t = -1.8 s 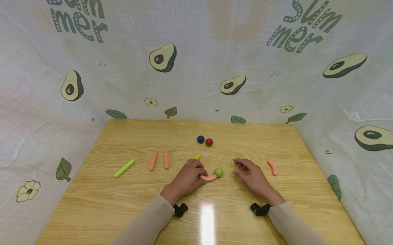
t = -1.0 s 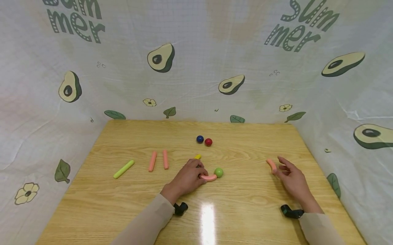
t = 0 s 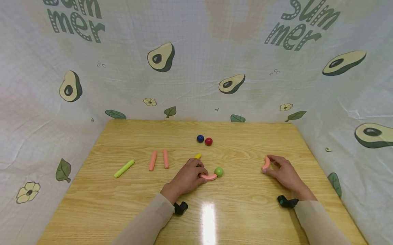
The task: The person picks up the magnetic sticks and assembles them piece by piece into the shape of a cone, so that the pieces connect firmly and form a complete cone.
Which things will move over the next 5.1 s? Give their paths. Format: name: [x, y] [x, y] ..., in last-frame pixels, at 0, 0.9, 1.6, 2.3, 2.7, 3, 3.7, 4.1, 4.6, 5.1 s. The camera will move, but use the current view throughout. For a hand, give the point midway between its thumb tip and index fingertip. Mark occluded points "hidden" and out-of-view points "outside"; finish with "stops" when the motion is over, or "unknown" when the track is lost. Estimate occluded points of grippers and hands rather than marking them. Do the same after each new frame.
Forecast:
curved pink magnetic stick: [267, 163] [267, 163] [243, 160] [228, 161] [225, 163] [224, 163] [222, 162] stops
left hand: [208, 180] [208, 180] [208, 180] [208, 180] [209, 180] [209, 181] [209, 181] [208, 182] [208, 181] [201, 165]
right hand: [268, 164] [267, 163] [243, 161] [226, 163] [226, 163] [225, 164] [224, 163] [221, 162] stops

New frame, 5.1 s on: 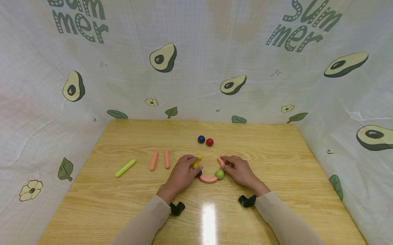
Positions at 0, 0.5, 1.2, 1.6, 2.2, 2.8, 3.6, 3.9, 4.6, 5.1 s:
red magnetic ball: [210, 142] [210, 142] [210, 142] [210, 142] [210, 142] [209, 142] [209, 142] [208, 145] [206, 157] [206, 159]
right hand: [222, 163] [219, 164] [216, 165] [216, 165] [218, 157] [211, 140] [211, 143] [209, 146] [206, 158] [206, 160]

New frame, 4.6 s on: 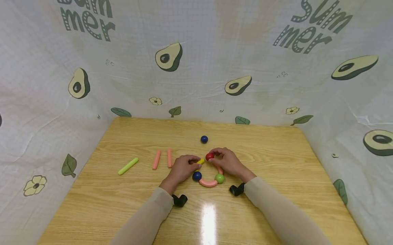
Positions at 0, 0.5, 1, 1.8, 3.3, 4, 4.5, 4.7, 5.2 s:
curved pink magnetic stick: [219, 169] [219, 169] [219, 169] [218, 165] [214, 163] [211, 161] stops
curved yellow magnetic stick: [200, 163] [200, 163] [200, 163] [200, 165] [196, 167] [195, 169] [194, 173] stops
green magnetic ball: [220, 178] [220, 178] [220, 178] [221, 178] [220, 172] [219, 169] stops
blue magnetic ball: [196, 176] [196, 176] [196, 176] [198, 178] [200, 180] [203, 182] stops
red magnetic ball: [209, 157] [209, 159] [209, 159] [208, 160] [202, 160] [199, 161] stops
left hand: [202, 164] [202, 164] [203, 164] [203, 164] [202, 181] [202, 183] [186, 167] [178, 158] [176, 157]
right hand: [209, 159] [209, 161] [210, 160] [219, 168] [221, 173] [220, 170] stops

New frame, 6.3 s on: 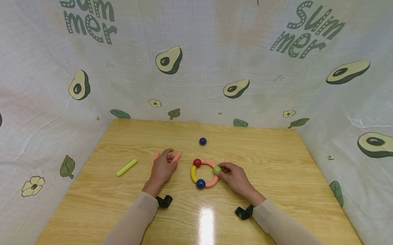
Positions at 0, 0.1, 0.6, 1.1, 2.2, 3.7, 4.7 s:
curved pink magnetic stick: [212, 182] [212, 182] [211, 181] [211, 181] [211, 180] [203, 180] [197, 182]
curved yellow magnetic stick: [193, 174] [193, 174] [192, 175] [191, 174] [191, 175] [192, 163] [195, 162]
green magnetic ball: [217, 170] [217, 170] [215, 168] [214, 168] [213, 167] [213, 173] [210, 180]
blue magnetic ball: [201, 184] [201, 184] [200, 183] [200, 183] [200, 183] [192, 176] [189, 171]
straight pink magnetic stick: [176, 158] [177, 157] [187, 152] [195, 153] [193, 155] [200, 150] [206, 153]
left hand: [175, 157] [176, 155] [189, 153] [197, 153] [195, 161] [193, 177] [191, 173]
right hand: [218, 172] [217, 172] [216, 169] [215, 169] [214, 168] [213, 174] [211, 181]

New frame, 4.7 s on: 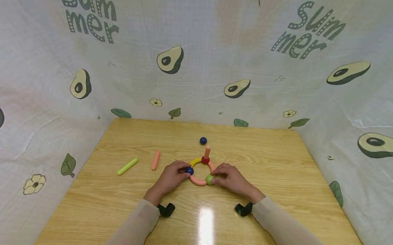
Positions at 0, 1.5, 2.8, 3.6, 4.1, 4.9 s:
curved pink magnetic stick: [212, 167] [212, 178] stops
green magnetic ball: [210, 180] [203, 184] stops
red magnetic ball: [205, 160] [210, 165] stops
straight pink magnetic stick: [156, 161] [156, 161] [159, 154] [185, 155] [190, 158] [191, 158]
left hand: [191, 172] [181, 161] [156, 155] [186, 158] [192, 160] [192, 166]
right hand: [212, 180] [212, 166] stops

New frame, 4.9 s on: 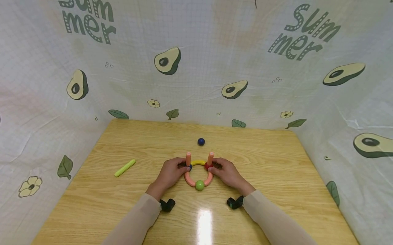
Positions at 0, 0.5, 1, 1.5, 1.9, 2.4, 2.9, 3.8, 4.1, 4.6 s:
curved pink magnetic stick: [209, 179] [207, 179] [206, 180] [202, 180] [201, 180] [197, 181] stops
curved pink magnetic stick: [189, 180] [187, 178] [187, 177] [185, 171] [184, 170] [187, 163] stops
green magnetic ball: [200, 185] [197, 185] [195, 184] [189, 180] [189, 178] [186, 174] stops
blue magnetic ball: [189, 167] [188, 166] [187, 164] [190, 160] [191, 159] [196, 158] stops
red magnetic ball: [208, 167] [208, 167] [208, 168] [208, 170] [208, 170] [207, 174] stops
straight pink magnetic stick: [210, 159] [210, 160] [210, 160] [210, 163] [210, 163] [209, 167] stops
straight pink magnetic stick: [189, 159] [188, 157] [188, 155] [191, 152] [192, 150] [198, 150] stops
left hand: [190, 167] [190, 164] [187, 169] [188, 167] [191, 175] [188, 176] [187, 173] [181, 169] [160, 162] [125, 165]
right hand: [210, 167] [209, 168] [208, 168] [208, 170] [208, 170] [208, 175] stops

